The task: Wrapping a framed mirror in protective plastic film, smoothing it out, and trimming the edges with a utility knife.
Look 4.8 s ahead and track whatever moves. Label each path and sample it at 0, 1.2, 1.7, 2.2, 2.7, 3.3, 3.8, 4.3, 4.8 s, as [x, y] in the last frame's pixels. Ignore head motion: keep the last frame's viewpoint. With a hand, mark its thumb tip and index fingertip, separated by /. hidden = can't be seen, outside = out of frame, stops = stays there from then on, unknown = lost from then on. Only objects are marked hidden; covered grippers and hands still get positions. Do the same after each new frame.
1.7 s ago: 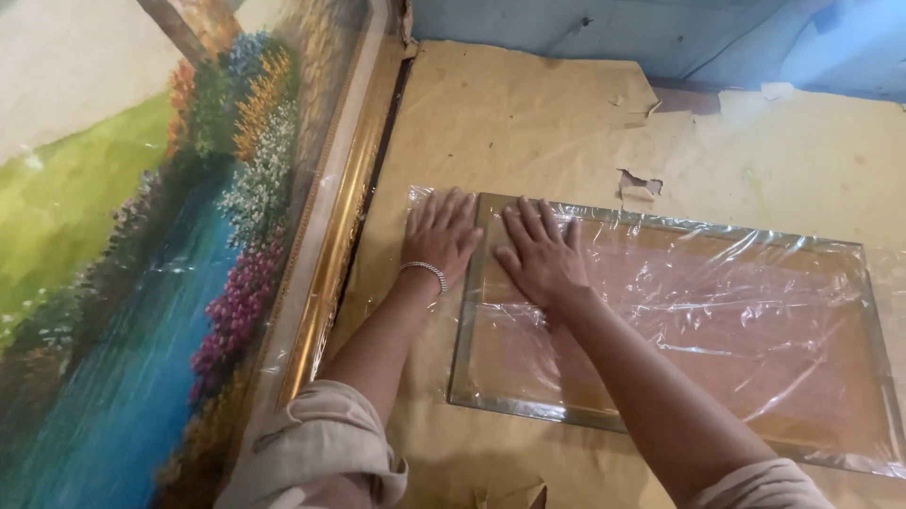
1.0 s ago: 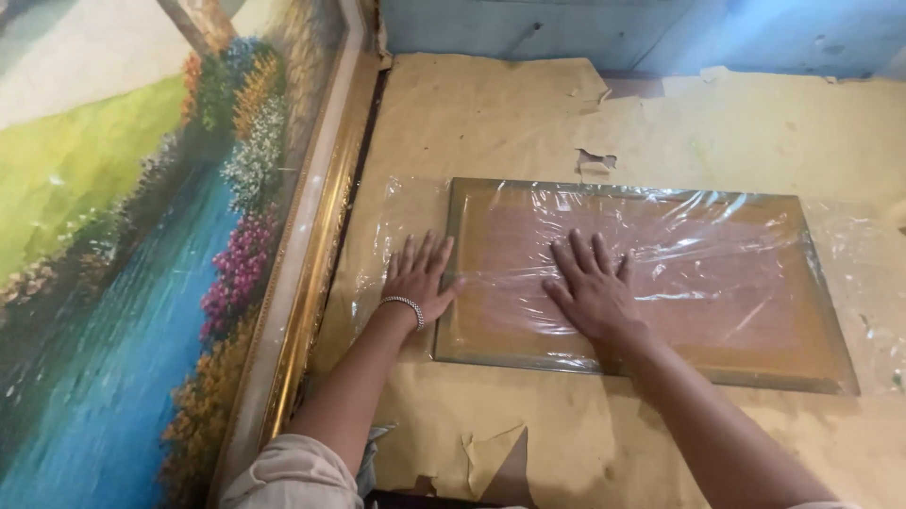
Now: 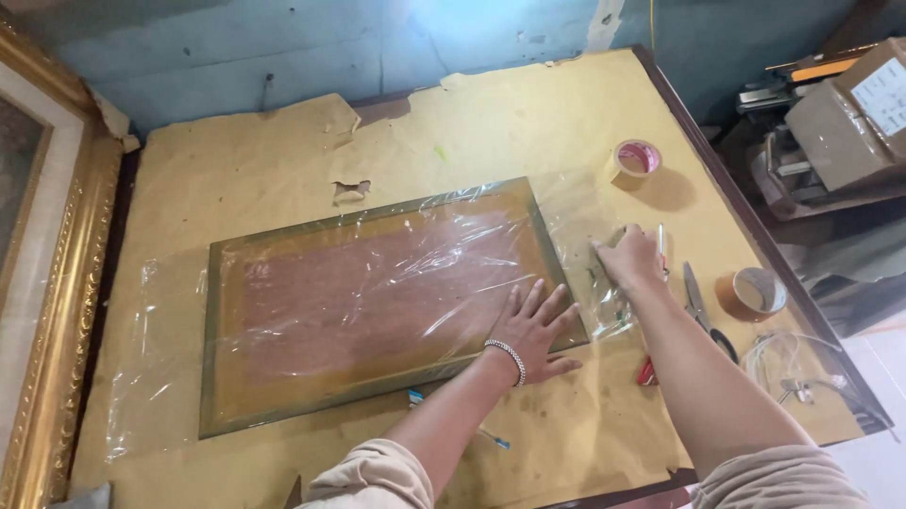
clear plastic film: [379, 301] [389, 293] [390, 290] [390, 287] [394, 292] [396, 294] [390, 295] stops
left hand: [575, 365]/[578, 305] [537, 287]/[539, 272] [514, 231]/[512, 228] [515, 252]/[519, 251] [370, 290]/[370, 273] [277, 323]/[277, 339] [304, 317]/[305, 309] [515, 262]/[508, 221] [492, 230]/[494, 234]
right hand: [595, 246]/[624, 232] [618, 223]/[647, 212] [634, 201]/[638, 210] [604, 221]/[620, 225] [620, 222]/[642, 212] [622, 233]/[645, 221] [616, 236]/[640, 218] [628, 222]/[623, 197] [627, 207]/[627, 194]

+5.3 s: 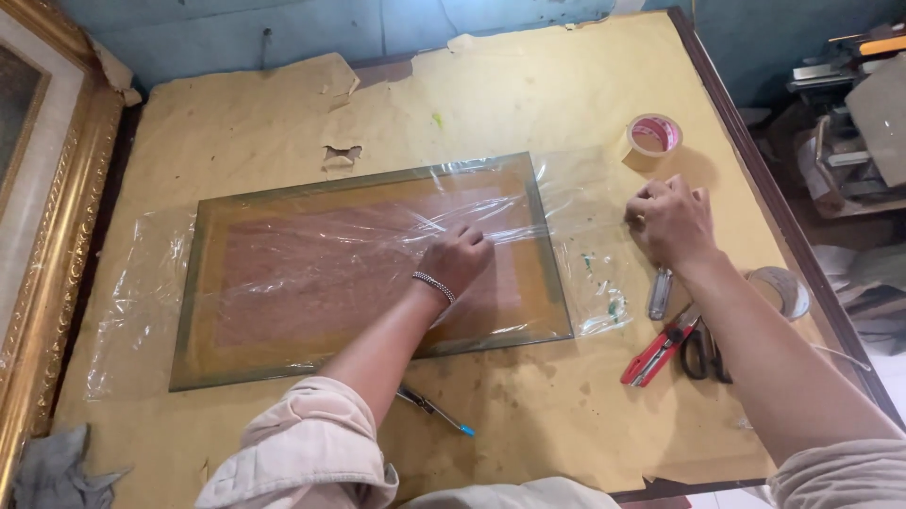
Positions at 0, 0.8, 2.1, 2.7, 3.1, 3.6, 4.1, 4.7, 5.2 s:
clear plastic film: [368, 269] [364, 271] [364, 271] [364, 271] [364, 271] [364, 271] [364, 271] [364, 271] [345, 271]
blue and silver utility knife: [432, 409] [432, 409] [579, 308] [561, 245] [557, 248] [564, 245] [481, 255] [430, 286] [362, 286]
left hand: [480, 247]/[477, 253] [471, 292]/[481, 259] [484, 284]/[485, 250] [545, 281]/[533, 235] [542, 284]/[532, 228] [543, 285]/[530, 228] [339, 299]/[318, 255] [208, 304]/[204, 275] [160, 271]/[147, 259]
right hand: [633, 222]/[633, 225] [502, 272]/[523, 235] [578, 252]/[561, 276] [552, 231]/[537, 209] [552, 241]/[530, 217] [557, 238]/[544, 210] [463, 258]/[470, 251] [405, 271]/[420, 266] [357, 247]/[362, 240]

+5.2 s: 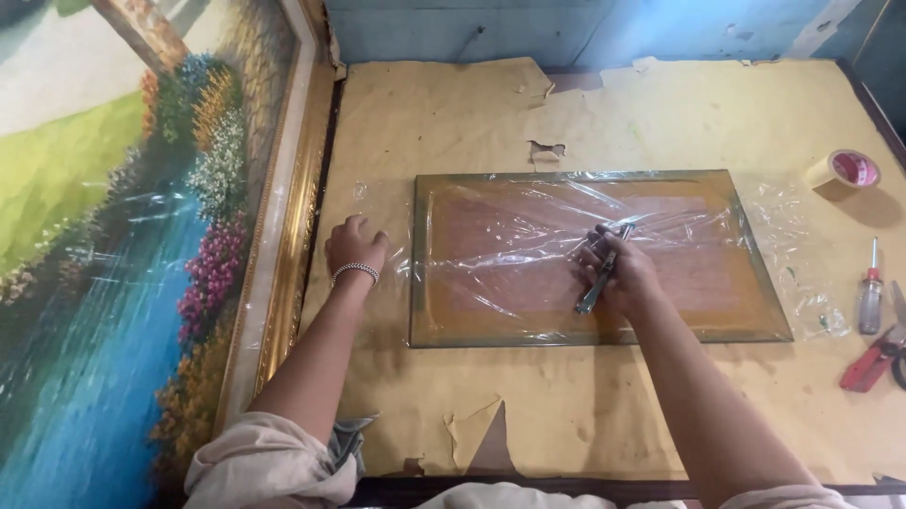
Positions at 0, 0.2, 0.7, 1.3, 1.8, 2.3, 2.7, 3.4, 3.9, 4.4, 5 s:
blue and silver utility knife: [603, 271] [599, 268] [562, 266] [553, 289] [556, 284] [570, 288] [501, 265] [464, 272] [466, 272] [465, 294] [553, 288]
left hand: [382, 237]/[366, 224] [367, 228]/[351, 226] [436, 242]/[459, 267] [356, 250]/[344, 240] [361, 258]/[367, 240] [358, 258]/[355, 257] [358, 274]/[356, 274] [350, 273]/[324, 258] [352, 270]/[327, 266] [353, 281]/[335, 269] [352, 281]/[340, 272]
right hand: [602, 235]/[602, 229] [593, 231]/[596, 220] [546, 230]/[545, 215] [531, 260]/[530, 247] [539, 258]/[542, 242] [549, 259]/[559, 254] [490, 271]/[490, 258] [462, 289]/[461, 269] [458, 286]/[461, 266] [435, 297]/[427, 277] [523, 292]/[521, 255]

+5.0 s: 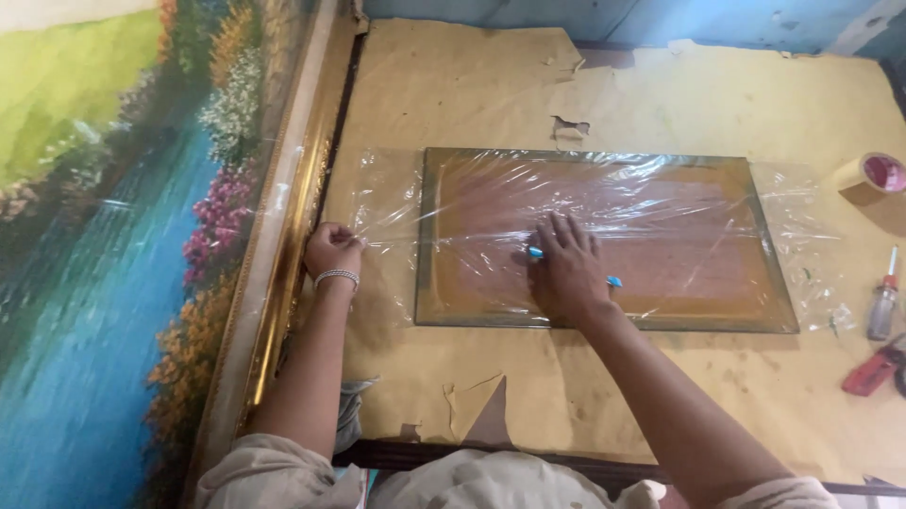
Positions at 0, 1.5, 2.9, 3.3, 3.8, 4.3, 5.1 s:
blue and silver utility knife: [571, 267] [477, 254] [443, 254] [467, 255] [468, 250] [438, 252] [442, 249]
left hand: [364, 244]/[353, 234] [436, 276]/[415, 236] stops
right hand: [540, 269]/[541, 230] [453, 214]/[456, 232] [437, 264]/[418, 235] [456, 201]/[449, 223] [450, 217]/[447, 219] [439, 262]/[414, 238] [438, 258]/[421, 234]

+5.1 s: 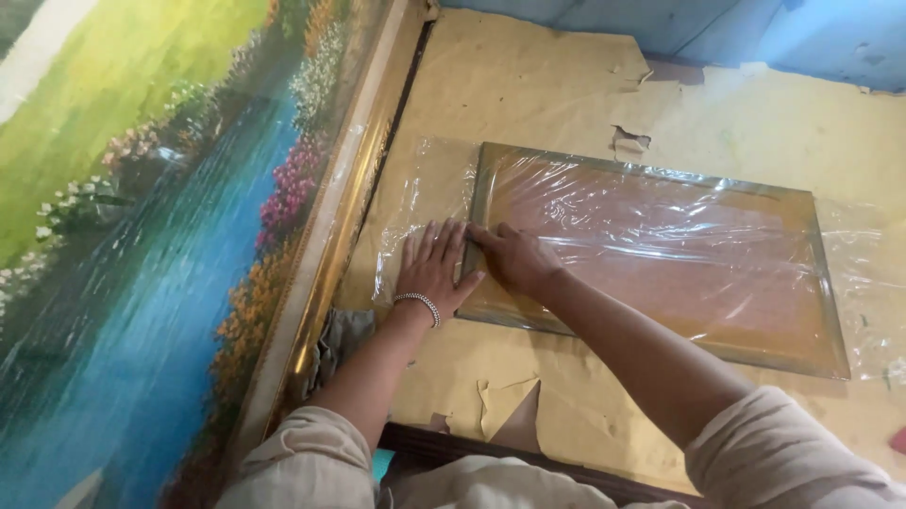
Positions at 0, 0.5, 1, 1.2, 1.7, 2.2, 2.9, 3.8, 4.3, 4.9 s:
rectangular framed mirror: [651, 254] [651, 254] [651, 254] [651, 254] [651, 254] [651, 254] [664, 265] [650, 254] [674, 259] [670, 259]
clear plastic film: [646, 254] [646, 254] [646, 254] [646, 254] [646, 254] [646, 254] [669, 263] [669, 264] [695, 282] [710, 316]
blue and silver utility knife: [490, 245] [562, 264] [694, 334] [750, 358] [872, 356] outside outside stops
left hand: [481, 273]/[463, 224] [488, 271]/[480, 239] [597, 280]/[576, 232] [680, 302]/[664, 247] [861, 335]/[839, 274] [862, 412]/[865, 361] [692, 340]/[640, 354] [624, 298]/[582, 309] [621, 286]/[573, 260] [671, 493]/[668, 429]
right hand: [485, 253]/[470, 226] [547, 242]/[551, 245] [688, 298]/[684, 302] [748, 325]/[741, 328] [884, 356]/[876, 358] outside [759, 243]/[765, 216] [794, 282]/[814, 265] [784, 363]/[822, 359] [728, 486]/[746, 436]

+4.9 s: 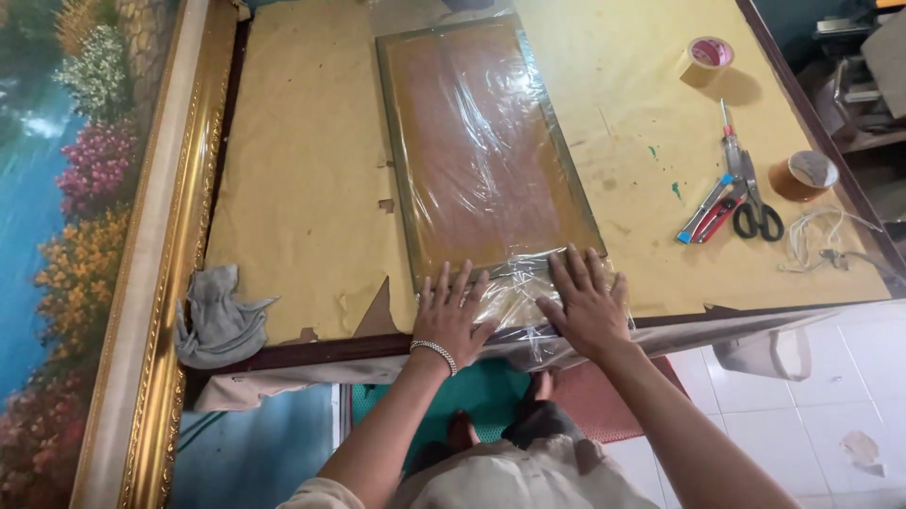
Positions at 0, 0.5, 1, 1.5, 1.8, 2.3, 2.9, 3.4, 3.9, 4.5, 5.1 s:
clear plastic film: [486, 170] [490, 177] [497, 176] [498, 176] [501, 176] [496, 181] [494, 187] [489, 188] [492, 187] [494, 186] [492, 197]
left hand: [497, 320]/[487, 273] [455, 341]/[451, 339] [504, 317]/[501, 309] [525, 321]/[524, 324] [525, 339]/[519, 330] [507, 329]/[504, 309] [438, 338]/[436, 334] [444, 322]/[429, 318] [435, 332]/[430, 329] [441, 334]/[431, 331] [427, 338]/[424, 324]
right hand: [539, 300]/[550, 259] [573, 339]/[573, 327] [590, 301]/[591, 296] [564, 346]/[555, 304] [589, 287]/[583, 293] [572, 329]/[565, 314] [502, 352]/[487, 337] [455, 319]/[455, 312] [473, 319]/[465, 318] [476, 327]/[465, 325] [553, 300]/[545, 286]

